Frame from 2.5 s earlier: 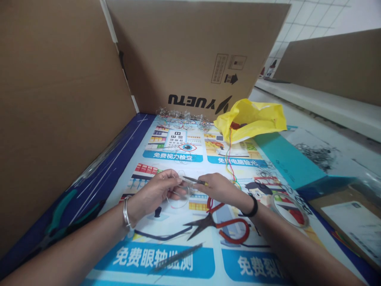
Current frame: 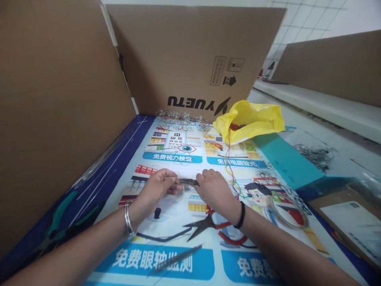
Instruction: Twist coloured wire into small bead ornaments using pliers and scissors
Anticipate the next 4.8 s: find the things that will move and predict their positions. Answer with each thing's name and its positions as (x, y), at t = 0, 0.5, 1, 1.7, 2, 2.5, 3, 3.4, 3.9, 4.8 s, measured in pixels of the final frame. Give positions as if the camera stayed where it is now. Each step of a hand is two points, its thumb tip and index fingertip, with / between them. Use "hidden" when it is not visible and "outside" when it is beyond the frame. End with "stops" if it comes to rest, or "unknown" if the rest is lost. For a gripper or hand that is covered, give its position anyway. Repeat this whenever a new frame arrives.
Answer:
yellow-handled needle-nose pliers: (193, 183) (193, 183) (193, 182) (193, 183) (193, 183) (194, 183) (197, 173) (198, 174) (197, 177) (200, 173)
silver wire loop with beads: (180, 186) (181, 186) (181, 185) (181, 186) (181, 186) (180, 186) (183, 194) (183, 190) (182, 188) (184, 185)
left hand: (180, 177)/(177, 179) (180, 178)/(177, 180) (180, 177)/(177, 178) (178, 177)/(177, 179) (179, 177)/(177, 179) (179, 177)/(177, 179) (188, 183)/(186, 186) (184, 181)/(180, 188) (181, 179)/(178, 184) (182, 185)/(179, 189)
right hand: (195, 186)/(199, 182) (196, 186)/(199, 183) (195, 185)/(200, 182) (196, 186)/(199, 183) (195, 186)/(199, 184) (195, 185)/(199, 185) (187, 181)/(189, 184) (190, 181)/(192, 184) (192, 183)/(193, 185) (196, 178)/(198, 177)

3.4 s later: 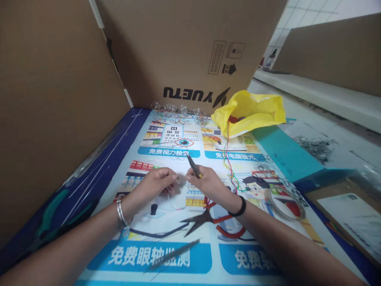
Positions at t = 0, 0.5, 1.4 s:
right hand: (187, 177)/(189, 179) (189, 178)/(190, 181) (193, 173)/(196, 172)

